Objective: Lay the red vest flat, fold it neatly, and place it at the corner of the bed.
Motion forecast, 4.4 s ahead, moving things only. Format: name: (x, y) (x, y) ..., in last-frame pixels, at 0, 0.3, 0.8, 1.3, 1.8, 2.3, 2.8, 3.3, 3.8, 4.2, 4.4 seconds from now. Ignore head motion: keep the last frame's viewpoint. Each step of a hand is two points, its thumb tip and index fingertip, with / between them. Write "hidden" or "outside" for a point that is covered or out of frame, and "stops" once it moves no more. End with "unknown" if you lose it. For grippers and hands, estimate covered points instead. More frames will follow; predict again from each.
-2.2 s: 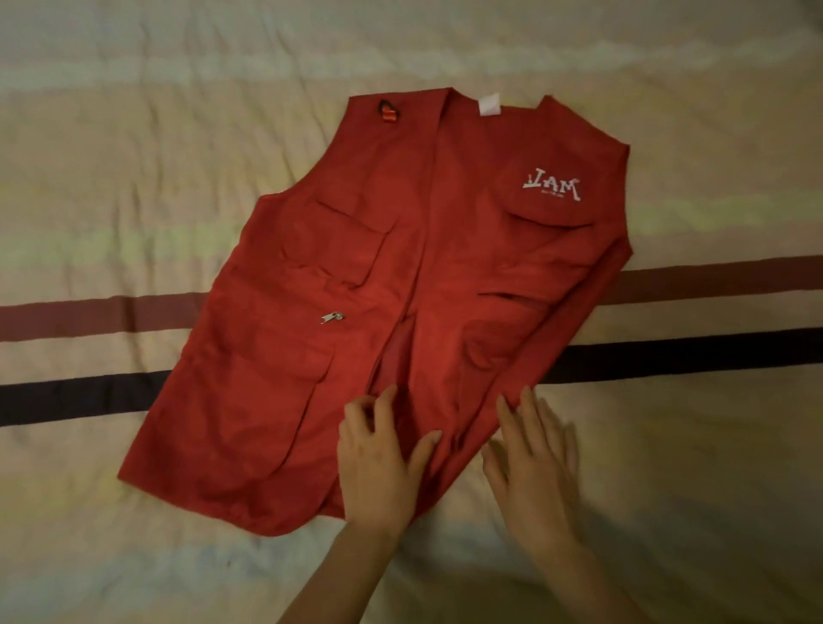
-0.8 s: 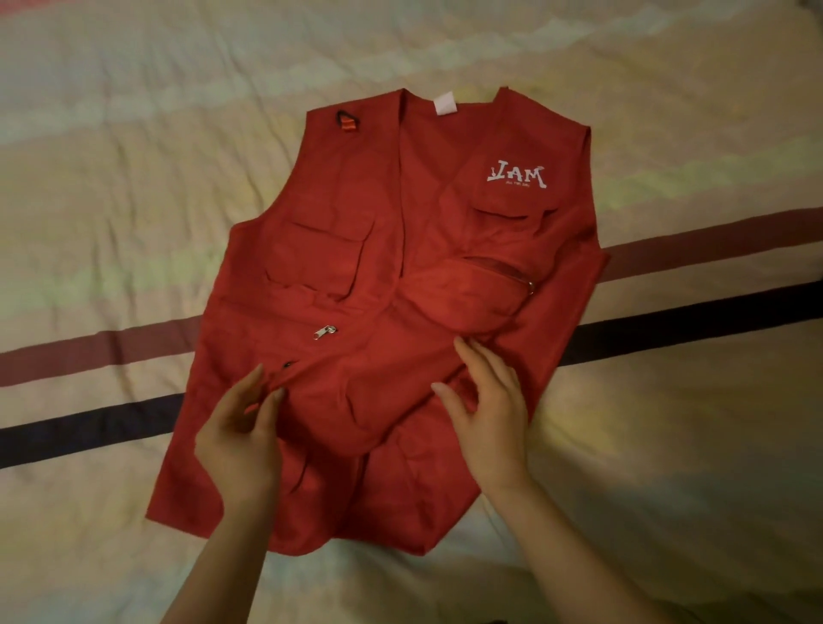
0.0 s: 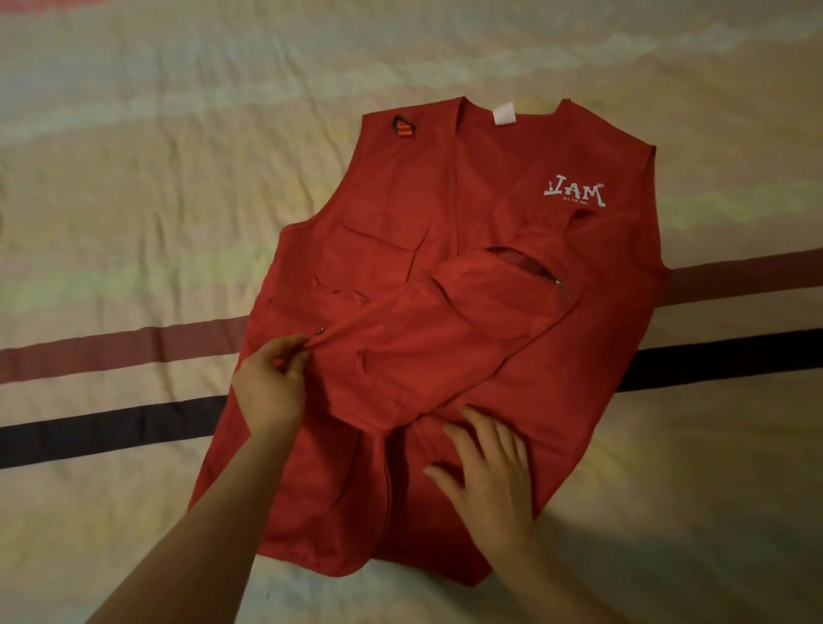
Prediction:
red vest: (437, 328) (444, 323) (444, 329) (456, 329) (455, 326) (461, 337) (462, 342) (455, 342) stops
left hand: (304, 351)/(301, 335) (306, 354)/(305, 338) (344, 426)/(336, 402) (408, 485)/(402, 457) (416, 482)/(405, 450) (436, 517)/(431, 483) (459, 515)/(437, 471) (525, 403)/(512, 333) (552, 389)/(533, 311) (447, 320)/(418, 271) (366, 301)/(331, 261)
right hand: (429, 465)/(446, 432) (439, 454)/(446, 438) (614, 526)/(607, 507) outside/(675, 615) (608, 566)/(601, 547) outside/(713, 622) outside/(706, 623) (559, 413)/(606, 324) (545, 404)/(583, 333) (504, 305)/(518, 240) (440, 248)/(436, 189)

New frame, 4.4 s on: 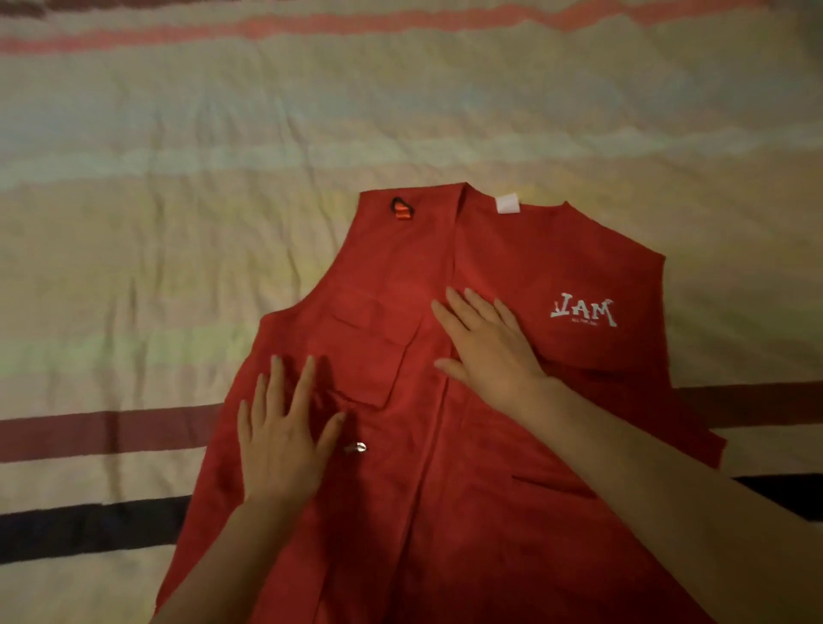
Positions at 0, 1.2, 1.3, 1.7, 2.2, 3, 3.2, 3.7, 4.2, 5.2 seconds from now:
red vest: (444, 431) (452, 391) (453, 399) (518, 419) (546, 427) (544, 442) (544, 441) (565, 467) (578, 473) (556, 442)
left hand: (345, 411)/(312, 355) (248, 406)/(252, 413) (269, 414)/(273, 426) (441, 486)/(434, 483) (629, 529)/(631, 517) (710, 544)/(685, 528) (727, 557)/(690, 522) outside/(581, 569) outside outside
right hand: (431, 352)/(431, 288) (350, 266)/(354, 257) (364, 265)/(365, 257) (489, 272)/(473, 271) (618, 306)/(595, 304) (674, 336)/(643, 321) (711, 354)/(679, 327) (674, 564)/(663, 501) outside/(627, 608) outside

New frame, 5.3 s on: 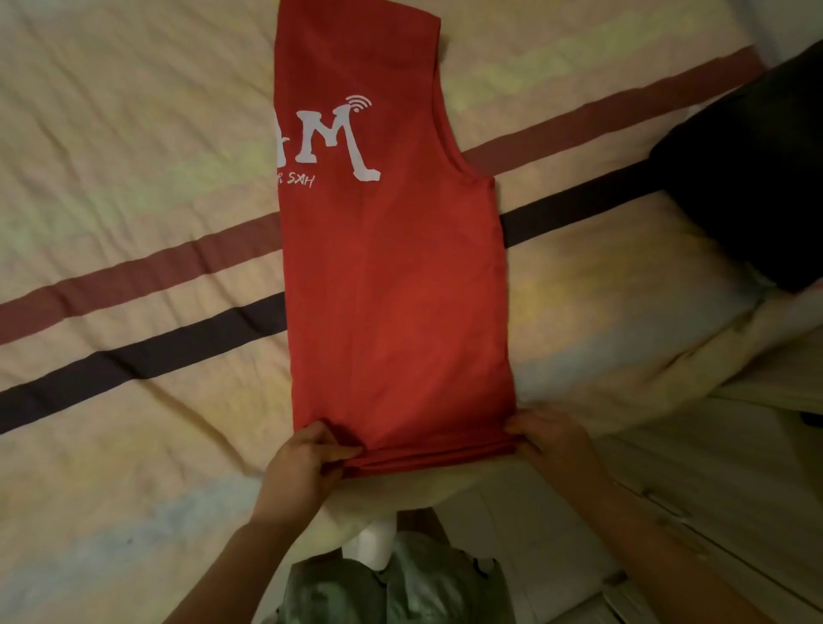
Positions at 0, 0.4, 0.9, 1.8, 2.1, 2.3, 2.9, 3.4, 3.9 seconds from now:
red vest: (386, 244) (396, 252) (396, 252) (396, 252) (396, 252) (396, 252) (393, 214) (380, 186) (393, 274)
left hand: (339, 484)/(362, 454) (338, 408)/(330, 346) (364, 450)/(338, 338) (338, 199)/(319, 135) (318, 118)/(297, 47) (321, 90)/(301, 21) (309, 16)/outside outside (301, 204)/(298, 179)
right hand: (519, 450)/(506, 434) (486, 386)/(483, 343) (441, 383)/(473, 329) (387, 195)/(402, 139) (383, 95)/(390, 31) (375, 70)/(380, 6) (367, 39)/(377, 19) (383, 27)/(395, 14) (400, 191)/(394, 183)

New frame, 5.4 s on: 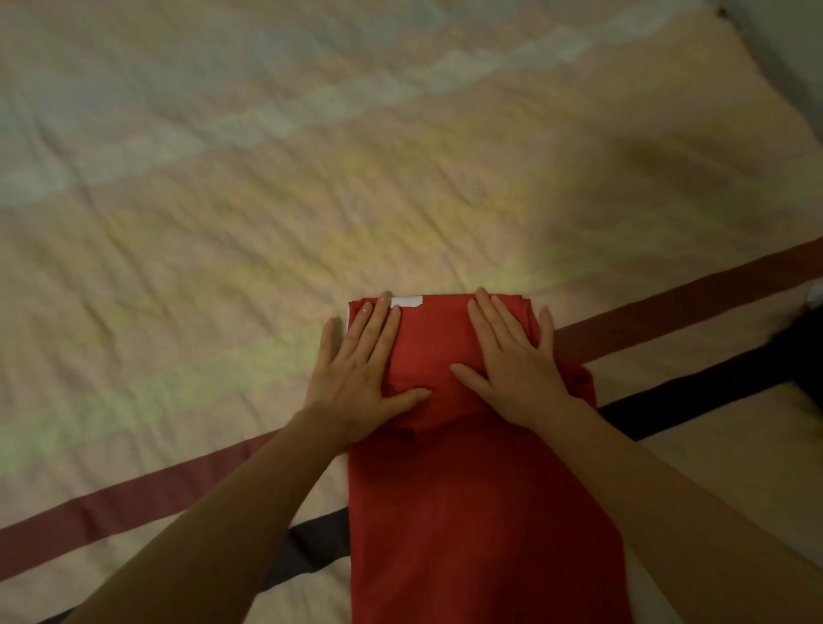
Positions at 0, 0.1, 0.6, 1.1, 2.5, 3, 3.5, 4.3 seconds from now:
red vest: (476, 470) (476, 470) (481, 480) outside (485, 514) (488, 524) (494, 560) outside
left hand: (428, 385)/(392, 306) (407, 354)/(378, 278) (386, 312)/(379, 310) (397, 491)/(392, 485) (402, 391)/(390, 345) (370, 463)/(375, 426) (372, 485)/(373, 436) (343, 534)/(359, 497)
right hand: (453, 361)/(471, 302) (466, 328)/(479, 279) (491, 305)/(497, 301) (579, 484)/(576, 476) (506, 309)/(504, 303) (523, 335)/(524, 330) (556, 407)/(555, 394) outside

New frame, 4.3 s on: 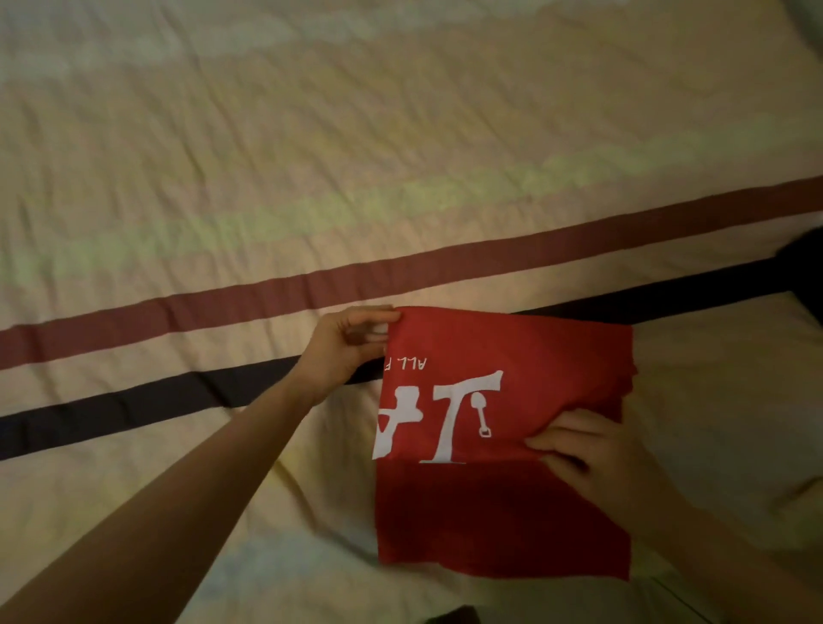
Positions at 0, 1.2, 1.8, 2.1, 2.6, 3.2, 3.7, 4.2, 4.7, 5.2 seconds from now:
red vest: (504, 444) (505, 442) (504, 373) (515, 337) (504, 411) (494, 423) (494, 423) (497, 425) (494, 440) (780, 409)
left hand: (385, 342)/(402, 313) (441, 362)/(434, 304) (443, 266)/(436, 255) (445, 269)/(443, 251) (418, 480)/(443, 441) (461, 411)/(451, 358) (455, 397)/(430, 345) (434, 414)/(385, 333) (433, 421)/(407, 346) (670, 344)/(735, 293)
right hand: (540, 452)/(525, 441) (513, 372)/(529, 324) (522, 269)/(528, 252) (556, 276)/(569, 255) (548, 485)/(534, 457) (472, 415)/(488, 362) (502, 412)/(526, 364) (564, 419)/(607, 366) (560, 445)/(581, 378) outside

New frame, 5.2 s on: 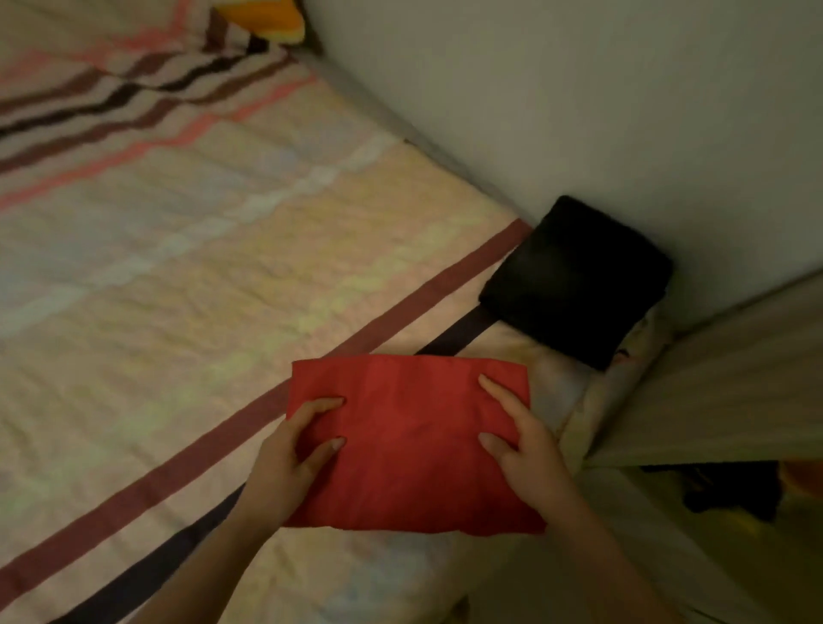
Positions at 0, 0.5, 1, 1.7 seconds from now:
red vest: (411, 445) (577, 292) (604, 275) (595, 282)
left hand: (344, 436)/(347, 400) (516, 260)/(530, 224) (578, 257)/(589, 211) (561, 251)/(570, 203)
right hand: (477, 432)/(477, 371) (647, 310)/(672, 260) (643, 303)/(680, 276) (632, 301)/(666, 287)

